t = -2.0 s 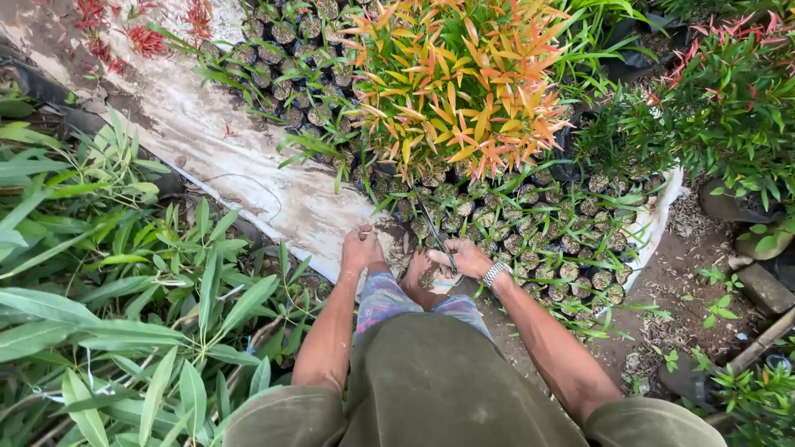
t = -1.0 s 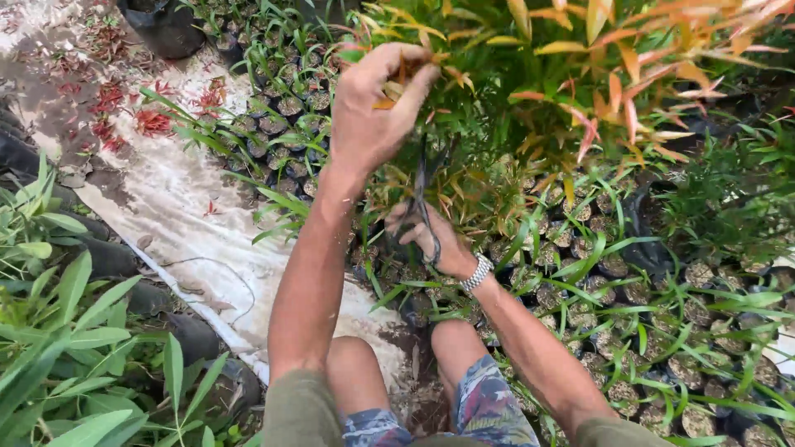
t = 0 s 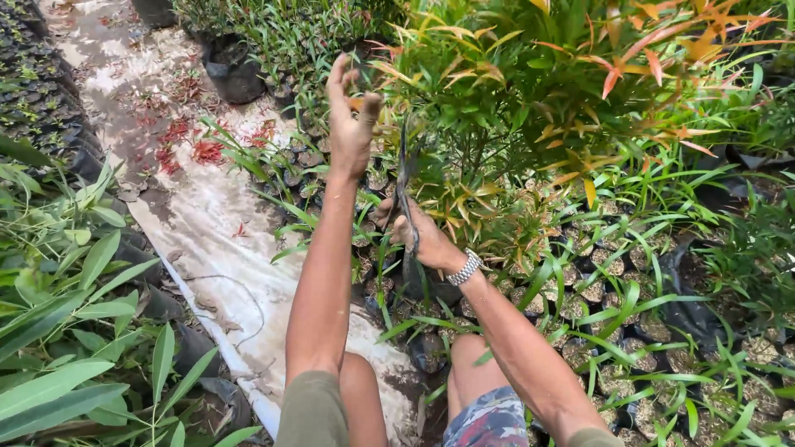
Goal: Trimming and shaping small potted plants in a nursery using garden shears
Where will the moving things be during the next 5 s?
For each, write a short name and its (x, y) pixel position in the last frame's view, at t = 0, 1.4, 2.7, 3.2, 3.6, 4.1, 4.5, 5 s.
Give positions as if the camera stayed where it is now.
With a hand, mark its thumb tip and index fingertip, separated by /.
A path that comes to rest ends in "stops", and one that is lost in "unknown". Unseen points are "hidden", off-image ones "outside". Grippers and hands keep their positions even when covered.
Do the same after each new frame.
black garden shears: (402, 184) (397, 164) (377, 152) (389, 114) (399, 104) (398, 231) (514, 206) (520, 183)
bunch of yellow-green leaf clippings: (358, 84) (419, 42) (347, 38) (407, 23) (402, 41) (289, 231) (214, 303) (214, 303)
left hand: (368, 100)/(341, 58) (431, 43)/(424, 29) (338, 26)/(336, 13) (406, 12)/(406, 23) (390, 22)/(401, 27) (297, 237)/(286, 239) (480, 138)/(409, 60) (565, 6)/(542, 28)
right hand: (392, 223)/(379, 206) (381, 191)/(371, 185) (370, 184)/(357, 176) (374, 130)/(368, 133) (381, 110)/(387, 117) (383, 262)/(393, 248) (547, 248)/(475, 232) (578, 212)/(489, 220)

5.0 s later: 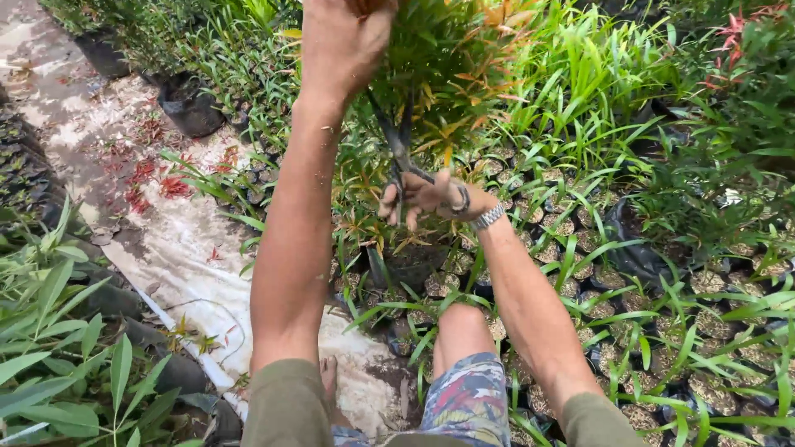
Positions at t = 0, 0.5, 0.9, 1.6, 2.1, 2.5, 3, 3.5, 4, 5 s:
black garden shears: (401, 156) (397, 95) (454, 116) (459, 77) (484, 150) (475, 120) (472, 146) (448, 56) (445, 12) (389, 66)
bunch of orange-red leaf clippings: hidden hidden hidden hidden (495, 54) (350, 165) (249, 242) hidden hidden hidden
left hand: outside/(375, 15) outside/(351, 22) outside/(297, 14) outside (512, 109)/(475, 4) unknown
right hand: (451, 173)/(388, 196) (417, 140)/(386, 142) (423, 117)/(468, 121) (419, 107)/(461, 107) (448, 170)/(493, 146) (452, 132)/(476, 127) (435, 176)/(475, 175) (399, 94)/(462, 92) (374, 14)/(437, 56) (360, 68)/(378, 118)

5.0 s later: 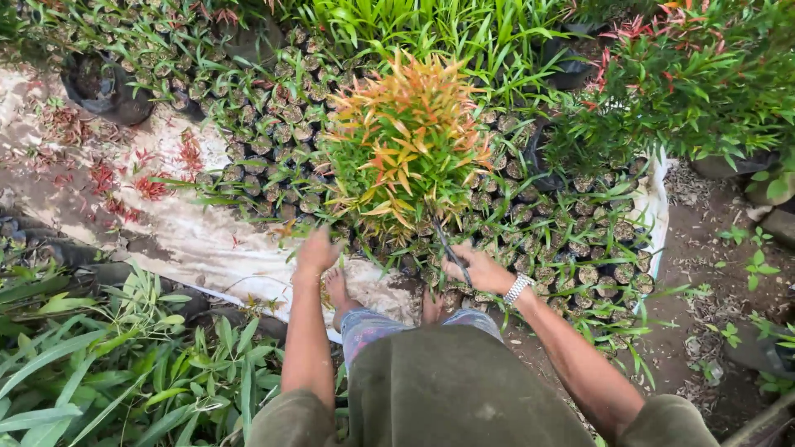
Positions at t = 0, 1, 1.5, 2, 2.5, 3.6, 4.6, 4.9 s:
black garden shears: (446, 245) (396, 197) (320, 212) (338, 154) (317, 213) (324, 227) (329, 175) (342, 157)
left hand: (347, 236)/(330, 217) (346, 144)/(347, 139) (329, 146)/(311, 106) (347, 112)/(348, 110) (275, 156)/(274, 161) (293, 193)/(296, 182) (352, 141)/(349, 121) (354, 144)/(354, 144)
right hand: (443, 266)/(444, 266) (371, 216)/(383, 225) (311, 204)/(308, 230) (325, 141)/(330, 156) (311, 222)/(316, 234) (310, 236)/(321, 246) (319, 166)/(317, 188) (339, 150)/(328, 172)

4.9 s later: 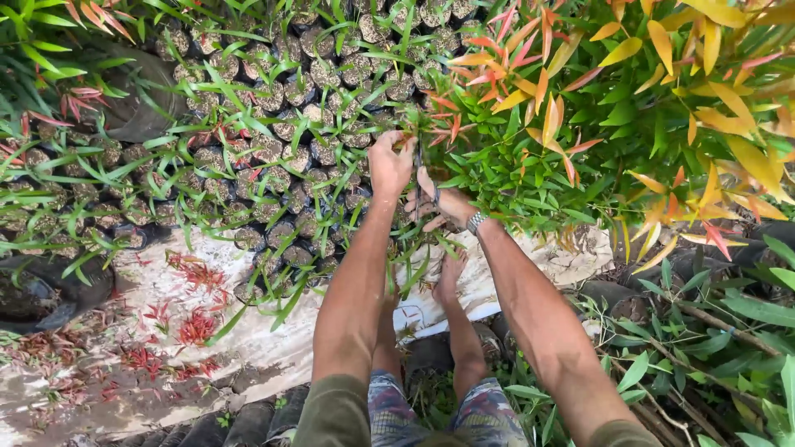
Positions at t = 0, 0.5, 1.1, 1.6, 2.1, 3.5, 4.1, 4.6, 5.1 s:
black garden shears: (417, 171) (421, 262) (568, 297) (647, 216) (701, 259) outside outside outside (622, 7)
left hand: (410, 139)/(408, 138) (366, 293)/(363, 279) (490, 292)/(480, 273) (724, 285)/(686, 253) (770, 205)/(745, 163) (604, 259)/(592, 257) outside outside outside
right hand: (418, 169)/(408, 200) (417, 275)/(423, 296) (573, 337)/(578, 323) (649, 253)/(667, 220) (790, 276)/(663, 275) outside outside outside (682, 14)/outside

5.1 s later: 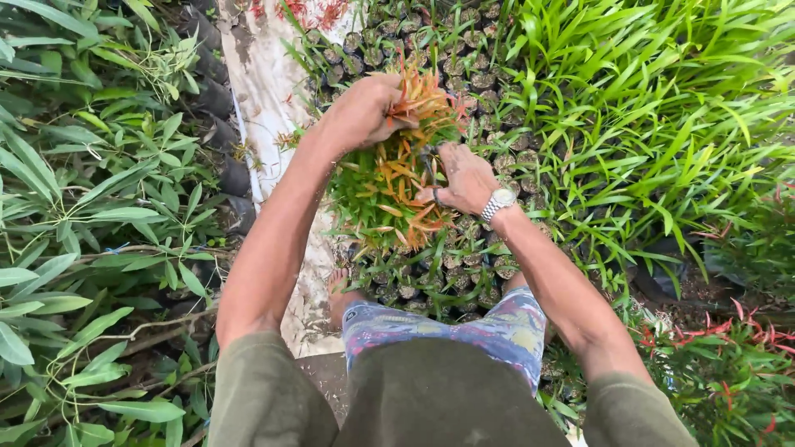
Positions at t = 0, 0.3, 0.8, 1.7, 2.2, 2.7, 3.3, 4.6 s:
black garden shears: (430, 163) (418, 163) (484, 159) (465, 191) (401, 171) (472, 257) (461, 204) (420, 236)
bunch of orange shoot tips: (416, 102) (391, 90) (357, 83) (233, 220) hidden hidden hidden hidden
left hand: (401, 119)/(402, 126) (385, 90)/(380, 98) (387, 102)/(358, 76) (268, 234)/(244, 215) (325, 145)/(328, 141) (367, 273)/(370, 267) (410, 290)/(409, 284) (352, 250)/(347, 250)
right hand: (423, 194)/(441, 144) (410, 186)/(434, 175) (470, 194)/(489, 153) (441, 224)/(474, 207) (400, 210)/(428, 199) (455, 258)/(464, 283) (452, 199)/(461, 220) (388, 242)/(421, 248)

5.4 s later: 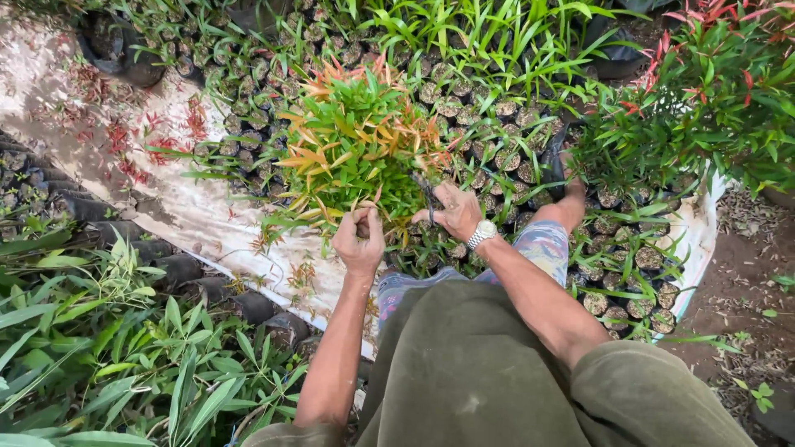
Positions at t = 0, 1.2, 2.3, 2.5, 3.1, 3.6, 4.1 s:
black garden shears: (425, 189) (444, 163) (435, 162) (460, 172) (422, 169) (450, 173) (432, 145)
left hand: (370, 208)/(370, 212) (398, 109)/(396, 106) (384, 144)/(381, 139) (384, 139)/(380, 134) (383, 122)/(377, 112) (374, 119)/(367, 107) (363, 78)/(355, 67)
right hand: (414, 216)/(444, 184) (432, 186)/(445, 191) (424, 181)/(437, 187) (445, 192)/(463, 180) (425, 200)/(430, 163) (455, 188)/(453, 161) (430, 171)/(440, 152)

